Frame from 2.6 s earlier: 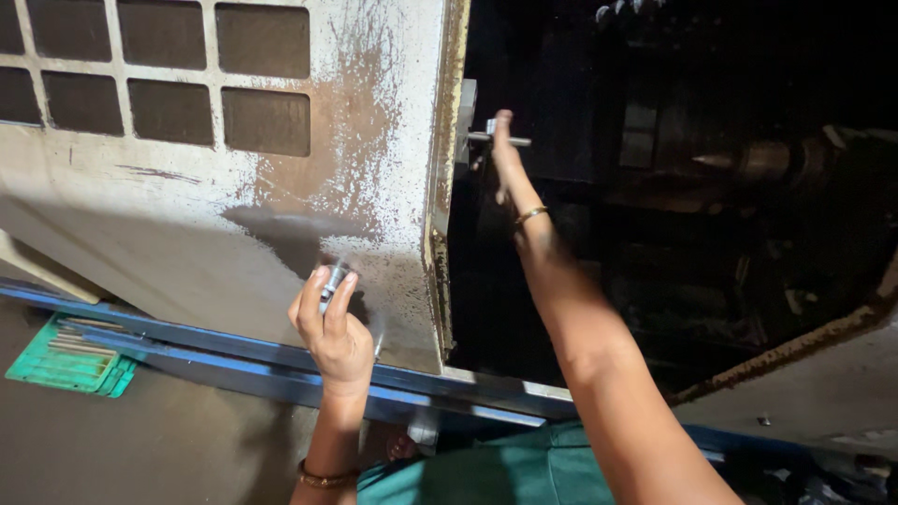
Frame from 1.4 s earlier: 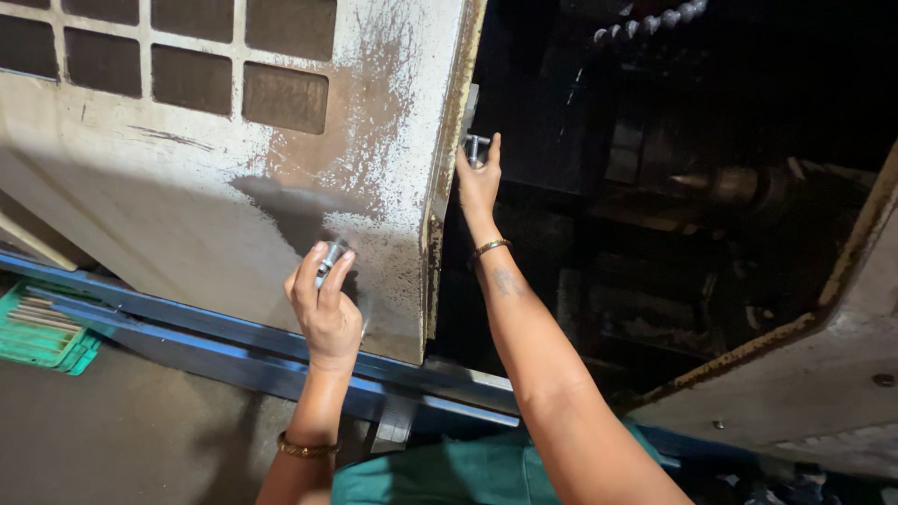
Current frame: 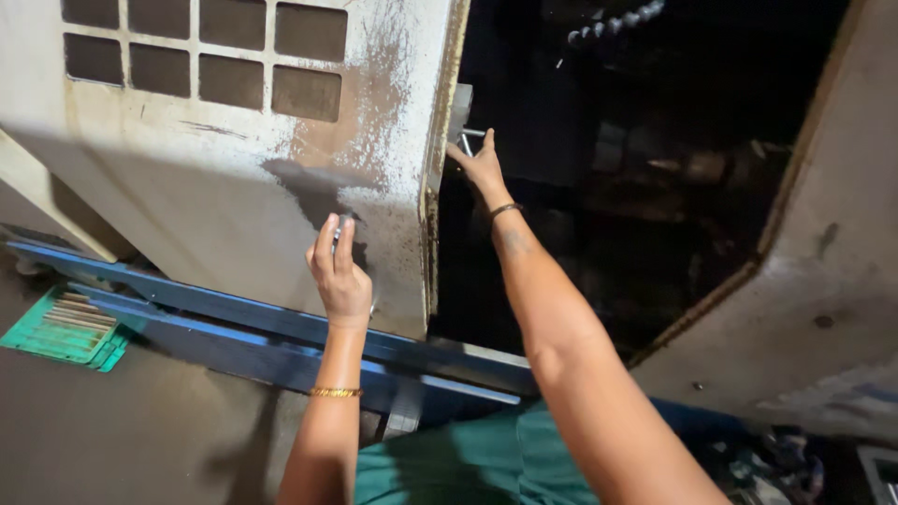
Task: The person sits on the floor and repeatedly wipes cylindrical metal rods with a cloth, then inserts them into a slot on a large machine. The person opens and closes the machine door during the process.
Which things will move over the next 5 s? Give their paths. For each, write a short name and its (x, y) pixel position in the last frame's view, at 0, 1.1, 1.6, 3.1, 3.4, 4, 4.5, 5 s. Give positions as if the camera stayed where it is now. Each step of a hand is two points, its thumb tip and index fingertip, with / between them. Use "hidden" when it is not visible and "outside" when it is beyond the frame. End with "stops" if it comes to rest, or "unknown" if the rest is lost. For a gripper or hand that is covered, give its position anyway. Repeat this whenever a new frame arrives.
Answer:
sliding machine door with window grid: (239, 147) (327, 163) (386, 171) (470, 222) stops
shiny machined metal rod: (466, 144) outside outside (643, 424) (656, 448) (659, 442) (663, 448) (667, 442)
left hand: (343, 253)/(350, 222) (387, 281)/(397, 243) (482, 293)/(497, 263) (623, 425)/(638, 406) (651, 464)/(653, 434) (669, 447)/(664, 439) (667, 436)/(660, 429) (667, 431)/(656, 428)
right hand: (448, 147)/(493, 131) outside outside (640, 438)/(640, 424) (649, 451)/(647, 442) (657, 452)/(650, 443) (652, 451)/(649, 439) (656, 445)/(655, 436)

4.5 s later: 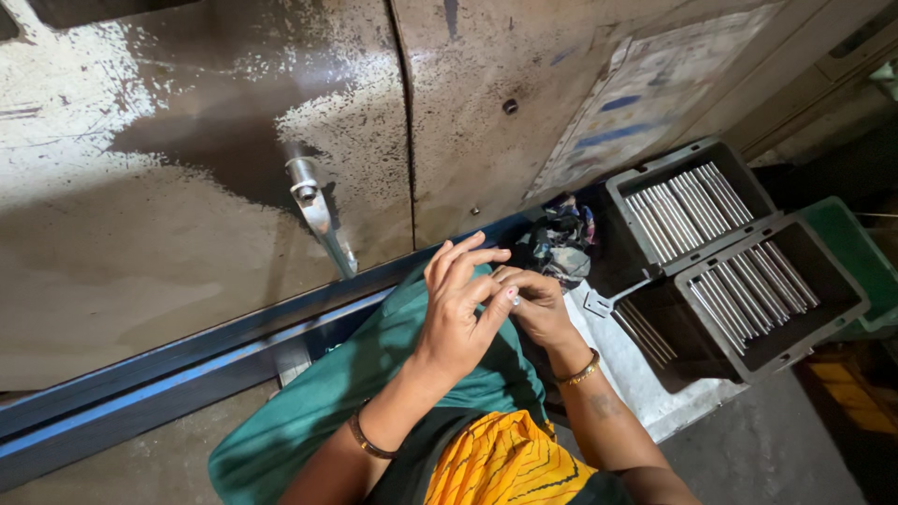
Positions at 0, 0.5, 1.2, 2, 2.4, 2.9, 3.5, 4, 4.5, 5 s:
shiny machined metal rod: (515, 299) (516, 289) (596, 298) (598, 298) (592, 294) (578, 271) (545, 267) (531, 275) (530, 272) (537, 269)
small flat metal gauge: (598, 304) (598, 304) (578, 291) (588, 288) (585, 288) (561, 275) (537, 272) stops
left hand: (515, 293)/(507, 289) (513, 286)/(504, 286) (567, 293)/(575, 281) (562, 292)/(574, 286) (562, 292)/(571, 286) (554, 261)/(564, 262) (530, 237)/(541, 251) (530, 238)/(539, 256) stops
right hand: (508, 302)/(501, 293) (509, 292)/(504, 285) (583, 305)/(592, 297) (598, 306)/(602, 301) (592, 303)/(597, 302) (565, 284)/(574, 284) (551, 278)/(544, 274) (538, 280)/(541, 282) (536, 275)/(540, 279) (550, 274)/(551, 279)

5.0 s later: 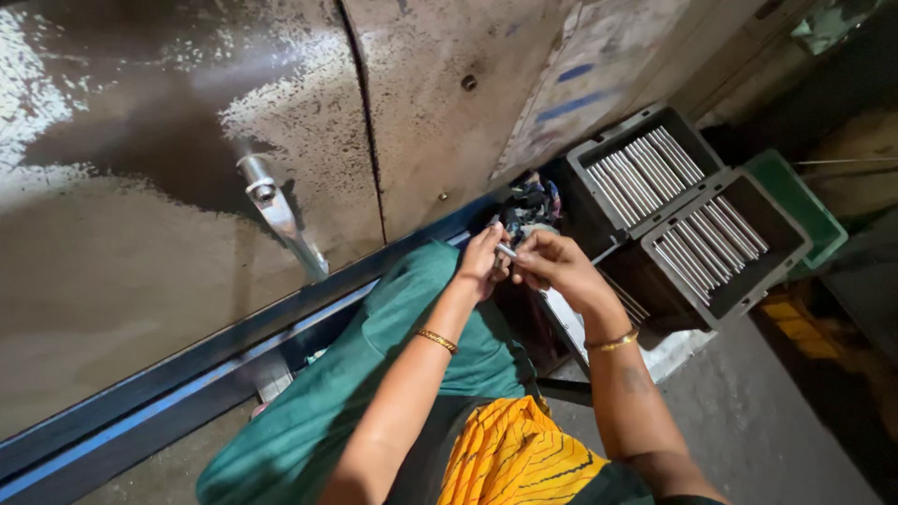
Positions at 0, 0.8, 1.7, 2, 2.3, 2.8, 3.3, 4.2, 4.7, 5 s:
right hand: (523, 257)/(524, 262) (513, 261)/(517, 270) (512, 263)/(517, 259) (511, 268)/(515, 262) (508, 267)/(515, 265) (508, 269)/(512, 266) (512, 269)/(514, 273) (512, 267)/(517, 276) (510, 263)/(513, 272) (512, 268)/(506, 274)

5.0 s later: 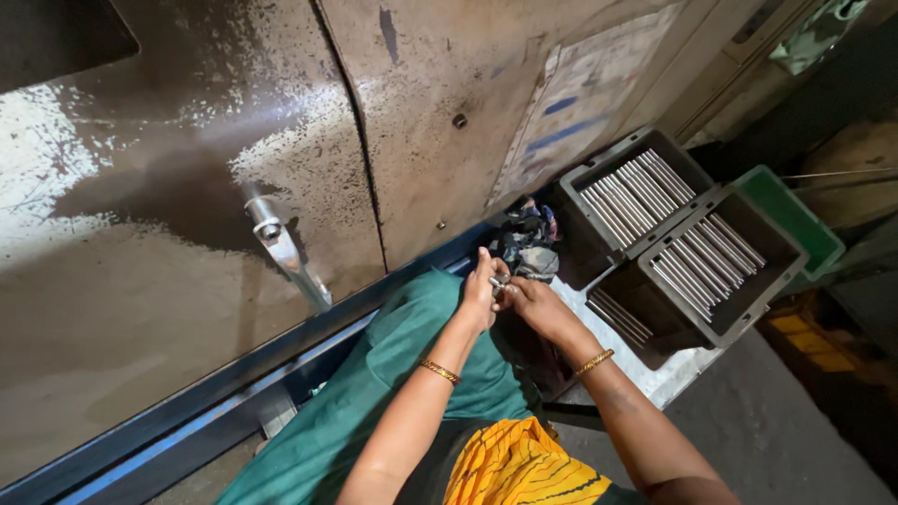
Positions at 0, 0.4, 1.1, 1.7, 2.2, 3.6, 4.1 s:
shiny machined metal rod: (500, 285) (506, 287) (533, 283) (571, 269) (587, 277) (622, 205) hidden
small flat metal gauge: (498, 283) (503, 286) (511, 280) (545, 282) (563, 283) hidden (579, 299)
left hand: (480, 249)/(503, 276) (494, 251)/(508, 276) (502, 251)/(507, 271) (535, 279)/(538, 276) (546, 287)/(553, 287) (541, 279)/(550, 276) (521, 267)/(507, 246)
right hand: (507, 290)/(502, 297) (509, 292)/(504, 306) (518, 292)/(528, 295) (555, 279)/(565, 279) (579, 283)/(588, 280) (604, 195)/(620, 170) (513, 270)/(510, 246)

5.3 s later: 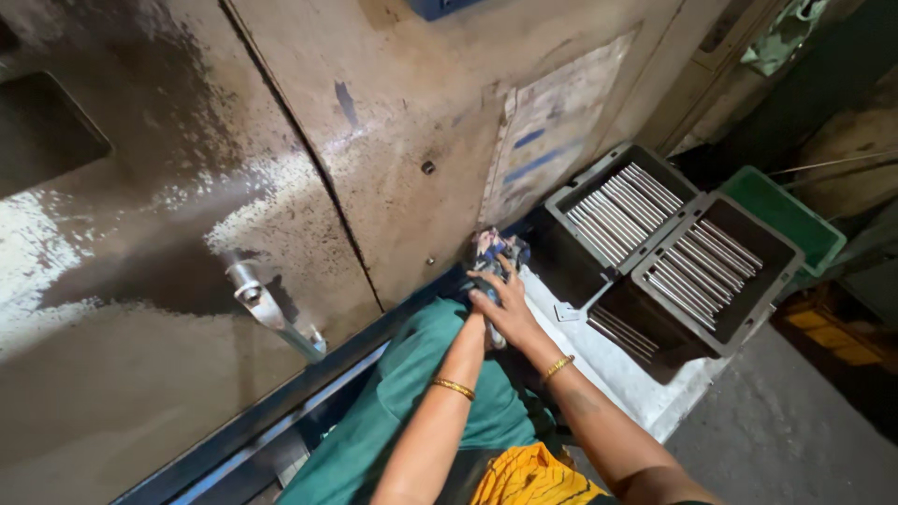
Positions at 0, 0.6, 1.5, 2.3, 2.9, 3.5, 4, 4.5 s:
dull gray metal rod: hidden hidden hidden hidden (536, 261) (534, 265) (533, 271) (498, 291)
dark patterned cloth rag: (494, 272) (500, 267) (532, 273) (521, 290) stops
left hand: (493, 264)/(507, 245) (506, 274)/(524, 280) (526, 293)/(536, 287) (524, 289)/(537, 285) (488, 275)/(509, 269) (498, 284)/(511, 271) (494, 282)/(513, 273) (503, 343)/(513, 329)
right hand: (473, 300)/(474, 278) (510, 245)/(509, 246) (590, 311)/(593, 311) (579, 290)/(587, 271) (561, 241)/(568, 218) (558, 253)/(562, 234) (547, 268)/(558, 243) (476, 294)/(484, 260)

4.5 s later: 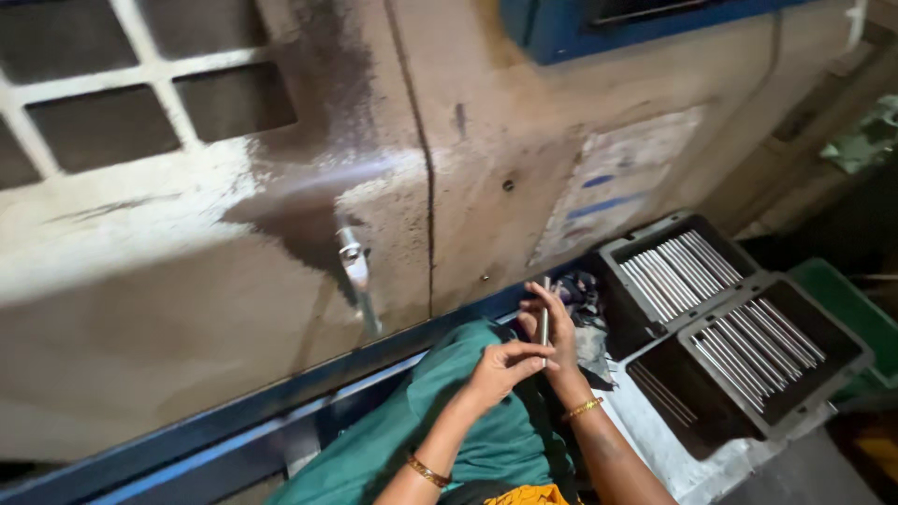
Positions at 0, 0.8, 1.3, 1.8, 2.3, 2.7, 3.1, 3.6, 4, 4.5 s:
sliding machine door with window grid: (182, 203) (125, 225) (106, 221) (106, 221) (106, 221) (110, 219) (117, 218) (115, 236) (84, 249) (89, 237)
dull gray metal rod: (544, 314) (427, 232) (395, 221) (397, 220) (395, 221) (401, 223) (409, 222) (428, 229) (443, 231) (430, 231)
left hand: (543, 361)/(553, 351) (356, 265)/(371, 222) (371, 271)/(382, 236) (370, 275)/(386, 237) (370, 275)/(386, 239) (366, 278)/(384, 241) (351, 280)/(372, 244) (323, 293)/(346, 261) (306, 299)/(334, 273) (348, 282)/(376, 262)
right hand: (522, 315)/(535, 286) (396, 227)/(405, 170) (367, 201)/(371, 177) (369, 203)/(371, 178) (366, 206)/(369, 178) (372, 207)/(374, 182) (381, 209)/(383, 185) (401, 213)/(401, 185) (417, 216)/(418, 186) (403, 213)/(407, 183)

